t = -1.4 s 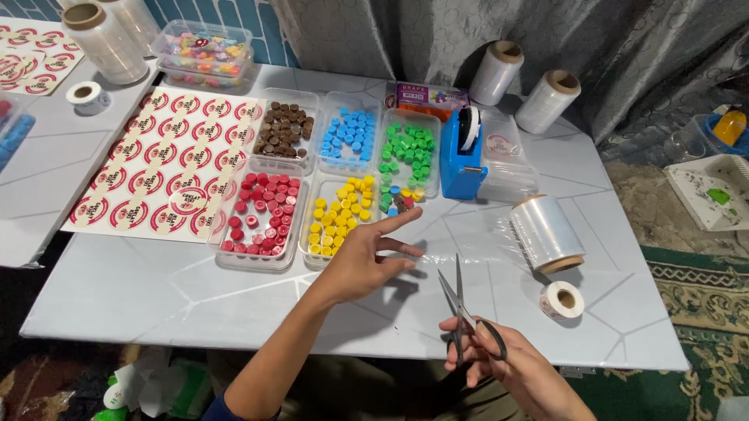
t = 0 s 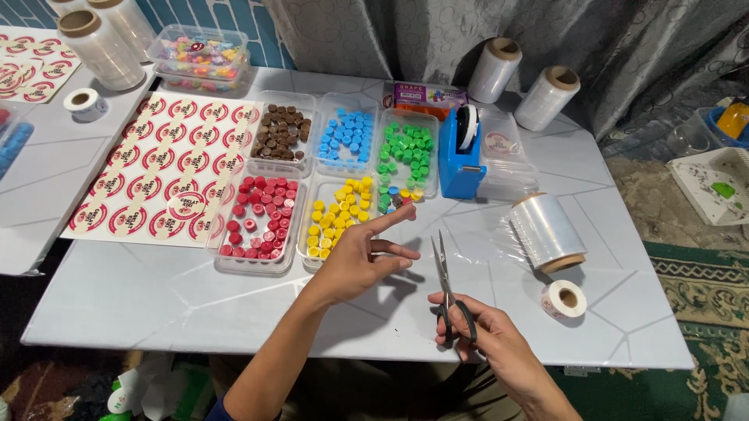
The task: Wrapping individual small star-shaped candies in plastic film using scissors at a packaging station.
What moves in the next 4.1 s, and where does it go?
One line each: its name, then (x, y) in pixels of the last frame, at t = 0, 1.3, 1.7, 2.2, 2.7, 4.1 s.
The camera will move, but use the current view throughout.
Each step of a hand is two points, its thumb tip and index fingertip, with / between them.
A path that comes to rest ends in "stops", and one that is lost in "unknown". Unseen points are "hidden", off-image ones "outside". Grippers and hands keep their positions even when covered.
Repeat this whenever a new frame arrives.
black-handled scissors: (448, 297) (451, 300) (442, 272) (438, 260) (437, 259) (493, 270)
short roll of clear plastic film: (547, 233) (547, 233) (547, 233) (547, 233) (547, 233) (588, 220)
piece of clear plastic film: (426, 237) (428, 238) (425, 239) (421, 239) (421, 238) (410, 231)
left hand: (409, 263)/(414, 205) (410, 265)/(412, 205) (411, 268)/(411, 206) (410, 270)/(410, 207) (409, 273)/(412, 210) (398, 262)/(396, 202)
right hand: (449, 306)/(427, 300) (452, 310)/(429, 309) (444, 283)/(422, 280) (439, 272)/(418, 267) (431, 276)/(420, 269) (586, 209)/(611, 188)

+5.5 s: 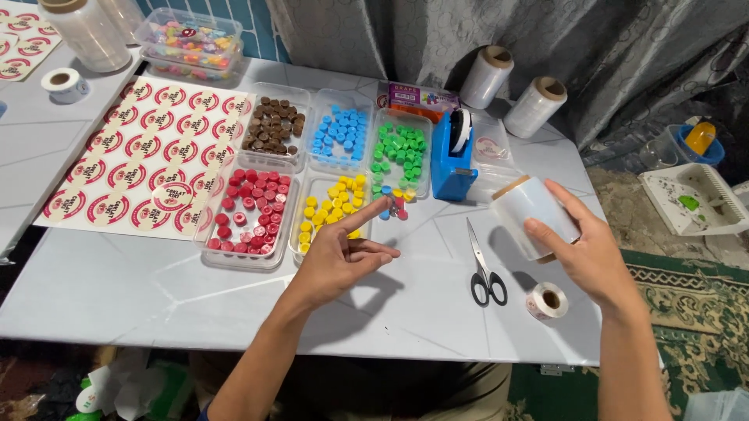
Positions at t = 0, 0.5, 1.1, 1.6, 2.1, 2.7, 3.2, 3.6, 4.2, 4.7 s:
short roll of clear plastic film: (535, 218) (502, 219) (505, 217) (513, 216) (523, 216) (539, 219) (531, 228) (562, 228) stops
small white roll of stickers: (547, 302) (547, 302) (547, 302) (547, 302) (547, 302) (547, 302) (547, 302) (547, 302) (546, 303) (522, 232)
piece of clear plastic film: (398, 227) (401, 223) (477, 211) (485, 213) (500, 213) (511, 218) (512, 217) (515, 218) (511, 217) (507, 215)
left hand: (389, 260)/(388, 200) (392, 255)/(388, 195) (465, 245)/(473, 174) (488, 240)/(475, 164) (485, 258)/(504, 174) (480, 245)/(526, 186) (484, 250)/(525, 186) (483, 246)/(526, 188) (482, 247)/(519, 186) (476, 247)/(520, 182)
right hand: (528, 222)/(544, 181) (486, 227)/(514, 194) (490, 223)/(516, 192) (498, 218)/(527, 195) (504, 214)/(532, 194) (518, 235)/(553, 197) (525, 260)/(513, 181) (565, 263)/(560, 191) (547, 342)/(521, 291) (524, 253)/(515, 227)

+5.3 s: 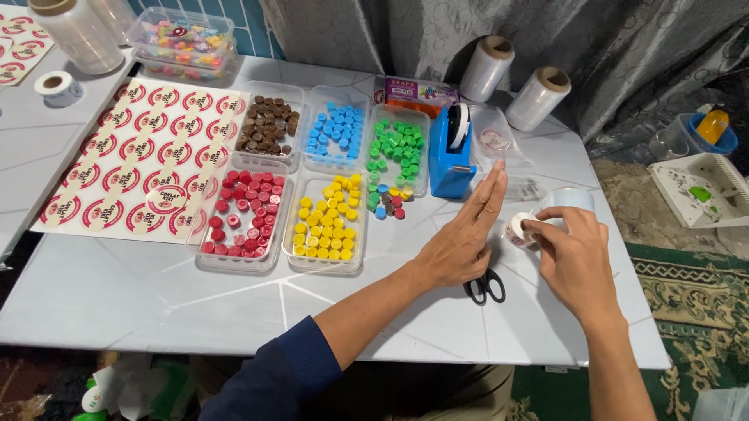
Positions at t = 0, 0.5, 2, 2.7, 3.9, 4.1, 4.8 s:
black-handled scissors: (481, 275) (481, 275) hidden (473, 269) (449, 323) (454, 308) (448, 287)
piece of clear plastic film: (499, 212) (468, 221) (422, 234) (419, 247) (425, 267) (418, 261) (418, 256)
left hand: (477, 241)/(504, 176) (423, 278)/(449, 197) (415, 255)/(424, 221) (413, 267)/(416, 226) (417, 295)/(429, 243) (414, 286)/(422, 232) (412, 282)/(420, 229)
right hand: (544, 243)/(526, 223) (510, 225)/(503, 196) (425, 226)/(448, 206) (478, 289)/(478, 272) (489, 329)/(465, 308) (498, 305)/(476, 301) (502, 291)/(491, 292)

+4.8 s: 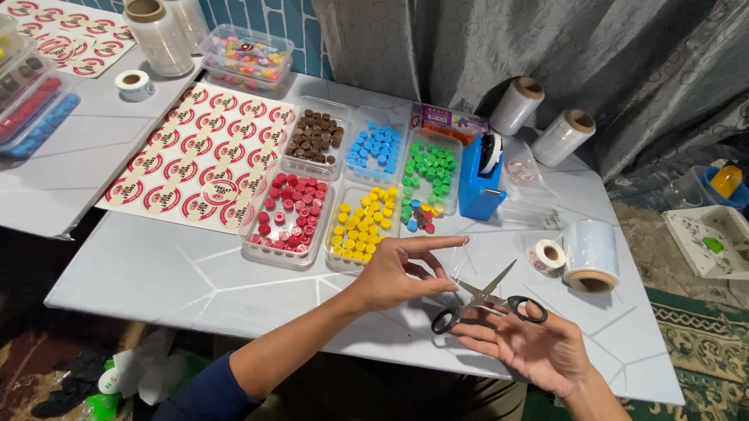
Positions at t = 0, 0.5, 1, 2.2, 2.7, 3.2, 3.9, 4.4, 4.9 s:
black-handled scissors: (481, 298) (501, 293) (509, 289) (525, 236) (507, 227) (494, 222) (474, 233) (530, 287) (482, 293)
piece of clear plastic film: (460, 264) (465, 270) (460, 265) (472, 278) (470, 279) (470, 283) (462, 281) (462, 270) (465, 286)
left hand: (452, 287)/(463, 240) (455, 293)/(467, 247) (451, 286)/(463, 245) (459, 302)/(476, 257) (456, 302)/(475, 262) (456, 304)/(475, 273) (460, 292)/(478, 266) (454, 286)/(468, 250) (456, 300)/(475, 265)
right hand: (532, 308)/(521, 307) (533, 321)/(487, 292) (507, 324)/(491, 290) (481, 265)/(507, 254) (479, 258)/(493, 244) (474, 254)/(481, 240) (449, 262)/(457, 243) (527, 331)/(513, 303) (499, 341)/(468, 306)

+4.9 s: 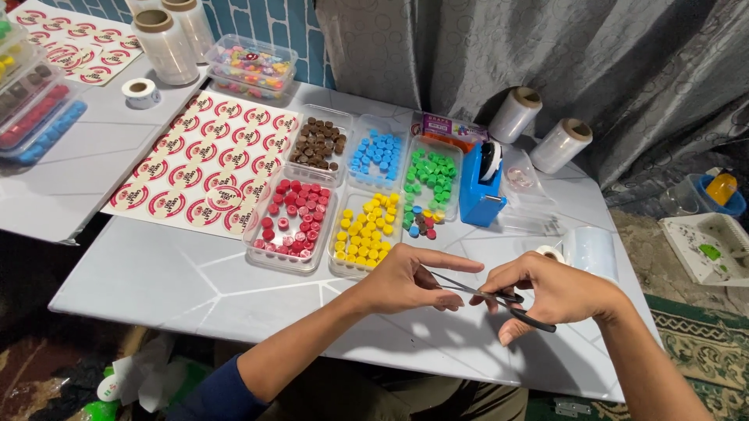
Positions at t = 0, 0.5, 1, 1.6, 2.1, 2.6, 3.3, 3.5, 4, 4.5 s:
black-handled scissors: (485, 295) (485, 294) (516, 315) (493, 320) stops
piece of clear plastic film: (468, 288) (465, 290) (445, 302) (446, 309) (450, 315) (445, 314) (441, 286) (443, 291) (446, 309) (442, 313)
left hand: (459, 302)/(478, 267) (458, 304)/(477, 269) (451, 297)/(467, 250) (455, 304)/(471, 256) (452, 308)/(476, 259) (446, 308)/(471, 249) (451, 299)/(453, 219) (444, 296)/(449, 217) (442, 313)/(453, 270) (441, 317)/(444, 283)
right hand: (502, 341)/(470, 308) (487, 336)/(477, 320) (513, 351)/(521, 313) (511, 337)/(502, 324) (466, 274)/(476, 241) (477, 281)/(490, 259) (466, 281)/(467, 253) (448, 292)/(445, 266) (452, 293)/(453, 279) (448, 296)/(453, 295)

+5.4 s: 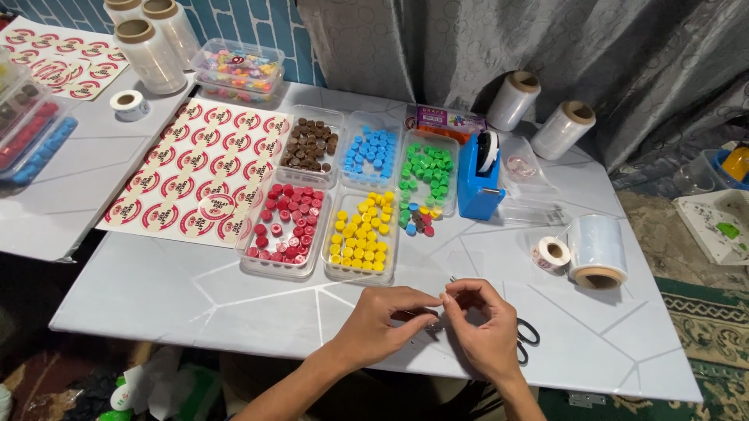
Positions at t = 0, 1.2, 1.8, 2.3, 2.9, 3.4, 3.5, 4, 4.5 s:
piece of clear plastic film: (439, 311) (426, 315) (422, 313) (419, 311) (421, 313) (420, 314) (420, 311) (412, 297) (418, 300)
small blue candy: hidden hidden hidden hidden hidden hidden (358, 160) (432, 218) (431, 298)
left hand: (436, 321)/(446, 303) (430, 321)/(440, 305) (424, 318)/(437, 303) (422, 318)/(433, 303) (424, 320)/(435, 306) (424, 319)/(433, 305) (422, 317)/(433, 303) (421, 307)/(426, 281) (425, 306)/(431, 274)
right hand: (445, 296)/(446, 291) (435, 124)/(431, 123) (375, 166)/(382, 164) (388, 164)/(385, 159) (389, 158)/(376, 162) (353, 166)/(357, 163) (357, 158)/(357, 157) (432, 230)/(431, 213) (430, 306)/(432, 291)

